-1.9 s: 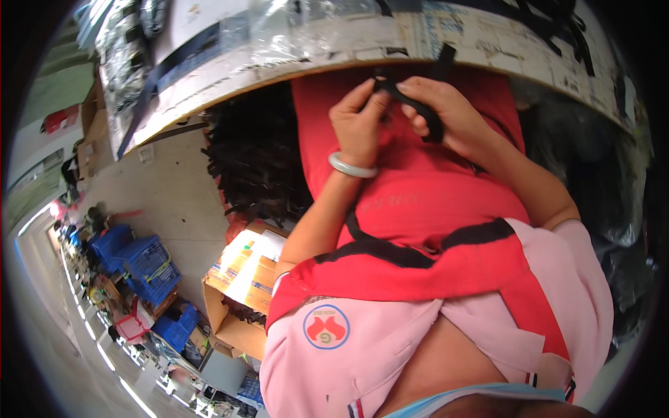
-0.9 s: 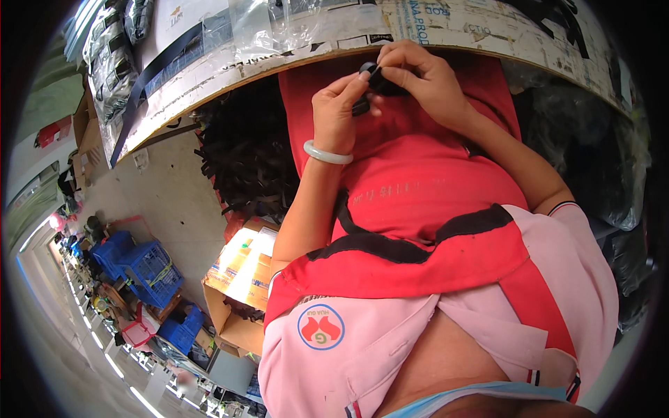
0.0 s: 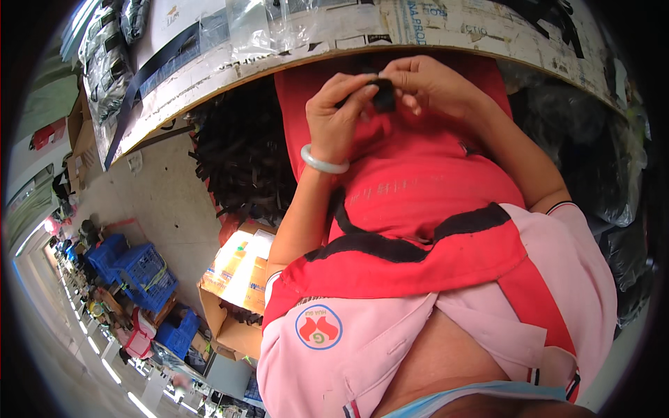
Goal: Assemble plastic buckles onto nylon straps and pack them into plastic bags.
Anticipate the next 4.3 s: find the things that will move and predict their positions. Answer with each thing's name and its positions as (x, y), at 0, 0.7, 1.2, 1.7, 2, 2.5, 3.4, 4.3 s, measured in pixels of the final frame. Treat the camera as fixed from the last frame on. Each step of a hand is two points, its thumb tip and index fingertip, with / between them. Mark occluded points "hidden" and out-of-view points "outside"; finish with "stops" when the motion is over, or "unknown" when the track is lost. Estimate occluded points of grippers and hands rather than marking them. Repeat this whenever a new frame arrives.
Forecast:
black nylon strap: hidden outside (438, 23) (404, 78) (397, 99) (399, 95) (398, 103) (369, 114)
black plastic buckle: hidden hidden (309, 101) (350, 78) (353, 69) (357, 72) (364, 78) (360, 101)
left hand: (369, 92)/(370, 78) (234, 173)/(227, 158) (301, 102)/(302, 90) (344, 81)/(350, 74) (351, 84)/(352, 77) (357, 86)/(353, 80) (358, 90)/(355, 82) (351, 115)/(354, 106)
right hand: (386, 76)/(385, 87) outside (448, 33)/(442, 11) (398, 72)/(391, 72) (387, 81)/(388, 94) (387, 76)/(390, 89) (374, 77)/(369, 81) (359, 86)/(369, 97)

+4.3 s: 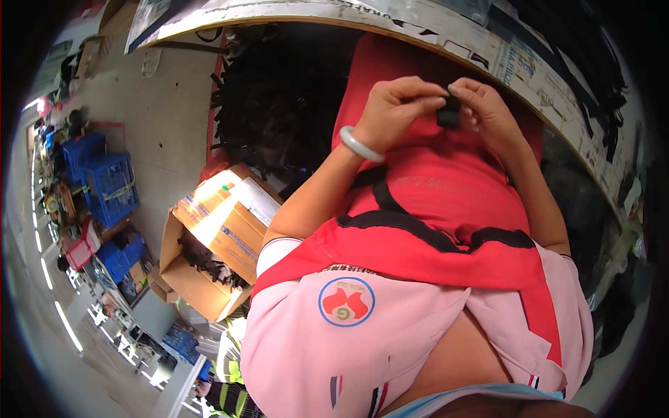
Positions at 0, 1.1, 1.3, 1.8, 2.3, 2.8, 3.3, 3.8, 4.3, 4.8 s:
empty clear plastic bag: (460, 10) (103, 65) (62, 96) (97, 22) hidden hidden hidden hidden hidden hidden
Duraflex bag of black buckles: (152, 10) (152, 10) (152, 10) (152, 10) hidden outside outside outside stops
left hand: (436, 104)/(441, 99) (62, 121)/(61, 114) (70, 133)/(75, 142) outside unknown
right hand: (452, 85)/(453, 99) (484, 35)/(482, 29) (474, 32)/(473, 27) (476, 45)/(474, 37) (474, 47)/(471, 39) (490, 47)/(490, 39) (493, 62)/(492, 51) (630, 190)/(632, 189) (628, 215)/(633, 216) (625, 223)/(625, 225)

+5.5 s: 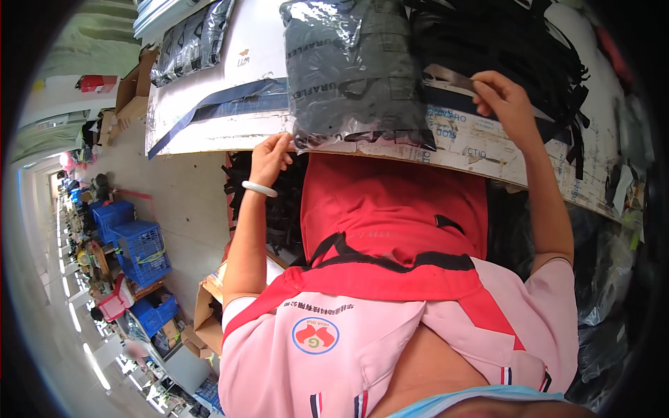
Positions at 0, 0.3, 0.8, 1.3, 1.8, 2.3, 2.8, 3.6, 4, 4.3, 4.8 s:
small metal blade: (450, 76) (366, 49) (331, 46) (321, 47) (377, 41) (402, 45) (406, 55) (425, 92) (416, 95) (417, 109) (412, 107)
left hand: (288, 137)/(291, 136) (294, 119)/(293, 113) (291, 118)/(293, 111) (292, 116)/(293, 110) (293, 117)/(294, 111) (333, 63)/(338, 54) (378, 48)/(377, 43) (404, 91)/(401, 77) (397, 91)/(398, 86) (398, 90)/(399, 84) (404, 97)/(405, 91)
right hand: (479, 83)/(473, 83) (395, 44)/(396, 39) (351, 41)/(349, 34) (336, 39)/(340, 34) (386, 41)/(390, 32) (408, 48)/(416, 36) (418, 54)/(424, 49) (435, 98)/(437, 98) (430, 103)/(432, 101) (431, 116)/(432, 115) (417, 118)/(421, 121)

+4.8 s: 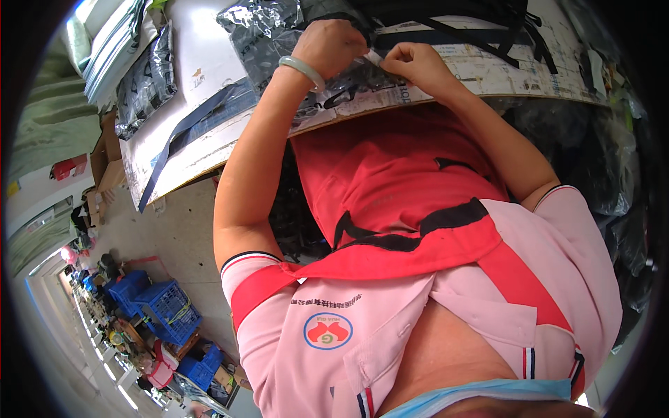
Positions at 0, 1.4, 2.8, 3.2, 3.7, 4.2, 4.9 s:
Duraflex bag of black buckles: (303, 54) (307, 54) (316, 56) (315, 58) (314, 72) (324, 74) (324, 75)
small metal blade: (373, 57) (350, 50) (253, 49) (261, 48) (253, 80) (263, 101) (307, 66)
piece of printed plastic film: hidden (276, 85) (298, 105) (299, 107) (316, 106) (317, 110) (321, 99)
left hand: (362, 50)/(361, 45) (233, 68)/(230, 68) (258, 68)/(261, 70) (255, 70)/(258, 73) (300, 96)/(275, 80) (292, 129)/(276, 120) (290, 126)/(281, 122)
right hand: (383, 65)/(388, 68) (363, 59)/(366, 60) (260, 50)/(265, 45) (272, 46)/(274, 43) (253, 71)/(259, 72) (280, 100)/(283, 94) (319, 59)/(322, 54)

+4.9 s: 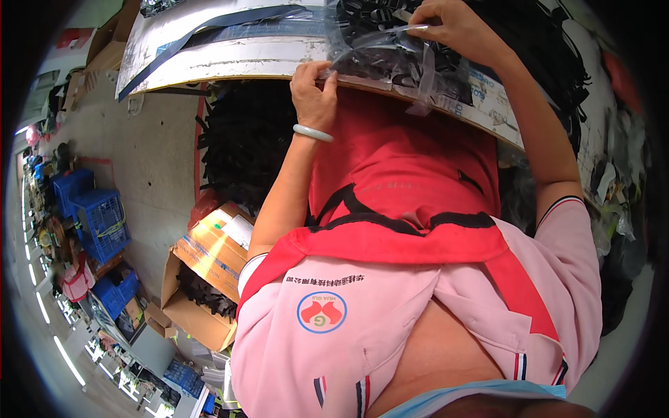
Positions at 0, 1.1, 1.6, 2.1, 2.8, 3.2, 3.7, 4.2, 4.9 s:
Duraflex bag of black buckles: (397, 47) (383, 12) stops
Duraflex bag of black buckles: outside outside outside outside (235, 16) (241, 32) (241, 32) (248, 22) (246, 17)
small metal blade: (402, 29) (391, 13) (353, 14) (349, 29) outside outside outside outside outside
piece of printed plastic film: (385, 65) (183, 122) hidden hidden hidden hidden hidden hidden hidden
left hand: (335, 73)/(330, 65) (179, 132)/(183, 131) outside/(213, 3) outside (205, 41)/(190, 37) unknown
right hand: (420, 31)/(423, 29) (409, 25)/(413, 30) (374, 28)/outside (365, 31)/(364, 29) outside (207, 12)/(212, 9) outside outside outside

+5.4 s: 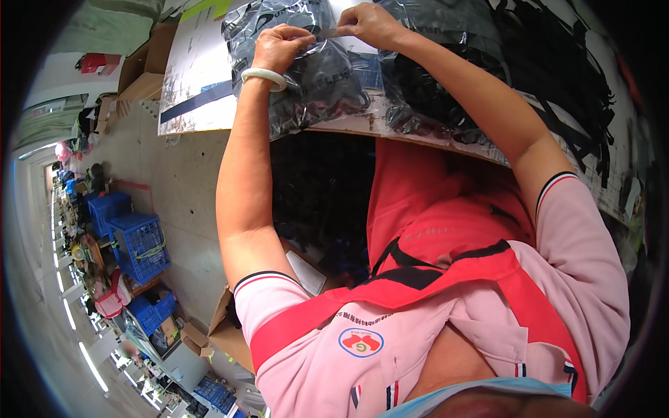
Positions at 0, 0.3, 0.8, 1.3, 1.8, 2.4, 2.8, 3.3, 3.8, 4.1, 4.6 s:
Duraflex bag of black buckles: (296, 65) (299, 66) (297, 70) (292, 69) (292, 69) (289, 77) (295, 78) (295, 78) (293, 82) (287, 80) (294, 79)
small metal blade: (330, 33) (328, 41) (332, 48) (318, 33) (273, 41) (287, 32) (335, 49) (327, 63) (330, 84) (337, 67) (276, 62)
left hand: (312, 40)/(310, 35) (306, 38)/(303, 34) (298, 50)/(297, 47) (294, 75)/(291, 72) (282, 71)/(277, 71) (291, 98)/(284, 86) (320, 71)/(312, 67) (316, 68)/(313, 64) (307, 72)/(303, 67) (308, 108)/(303, 102) (252, 97)/(252, 89)
right hand: (338, 32)/(345, 28) (342, 35)/(347, 35) (349, 45)/(353, 47) (330, 32)/(331, 34) (279, 37)/(284, 36) (300, 31)/(303, 29) (349, 50)/(350, 53) (336, 63)/(342, 69) (342, 84)/(349, 89) (354, 69)/(356, 73) (287, 60)/(291, 60)

